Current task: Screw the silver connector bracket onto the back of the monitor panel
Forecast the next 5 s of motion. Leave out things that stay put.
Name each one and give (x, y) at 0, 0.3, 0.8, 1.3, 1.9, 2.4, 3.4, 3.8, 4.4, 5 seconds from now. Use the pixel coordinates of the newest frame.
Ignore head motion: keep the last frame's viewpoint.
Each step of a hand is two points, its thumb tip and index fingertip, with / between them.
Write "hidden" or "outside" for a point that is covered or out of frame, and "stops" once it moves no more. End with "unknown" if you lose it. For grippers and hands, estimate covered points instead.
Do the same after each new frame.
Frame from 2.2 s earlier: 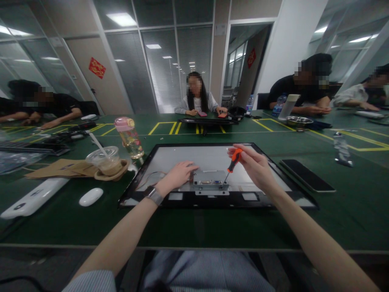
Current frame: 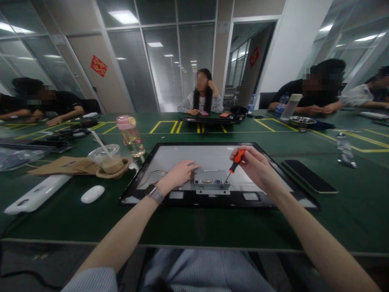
right hand: (245, 152)/(238, 150) (243, 154)/(239, 152) (242, 154)/(238, 151) (240, 157)/(238, 148) (237, 157)/(235, 150) (239, 156)/(234, 152) stops

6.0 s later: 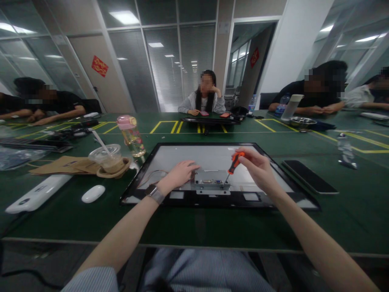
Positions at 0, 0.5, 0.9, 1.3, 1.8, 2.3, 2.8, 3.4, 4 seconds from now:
right hand: (238, 158)/(235, 152) (245, 152)/(239, 153) stops

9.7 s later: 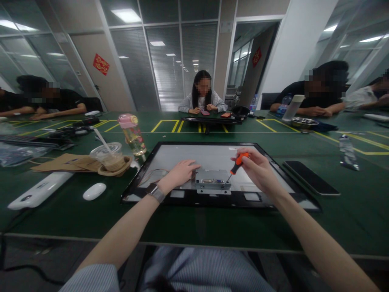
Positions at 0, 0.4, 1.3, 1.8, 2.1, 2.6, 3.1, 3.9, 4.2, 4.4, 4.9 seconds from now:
right hand: (242, 157)/(239, 153) (245, 153)/(240, 152) (241, 156)/(240, 155) (240, 156)/(238, 152) (244, 154)/(238, 148) (242, 154)/(237, 146) (242, 153)/(237, 147) (240, 156)/(235, 146) (236, 159)/(236, 152) stops

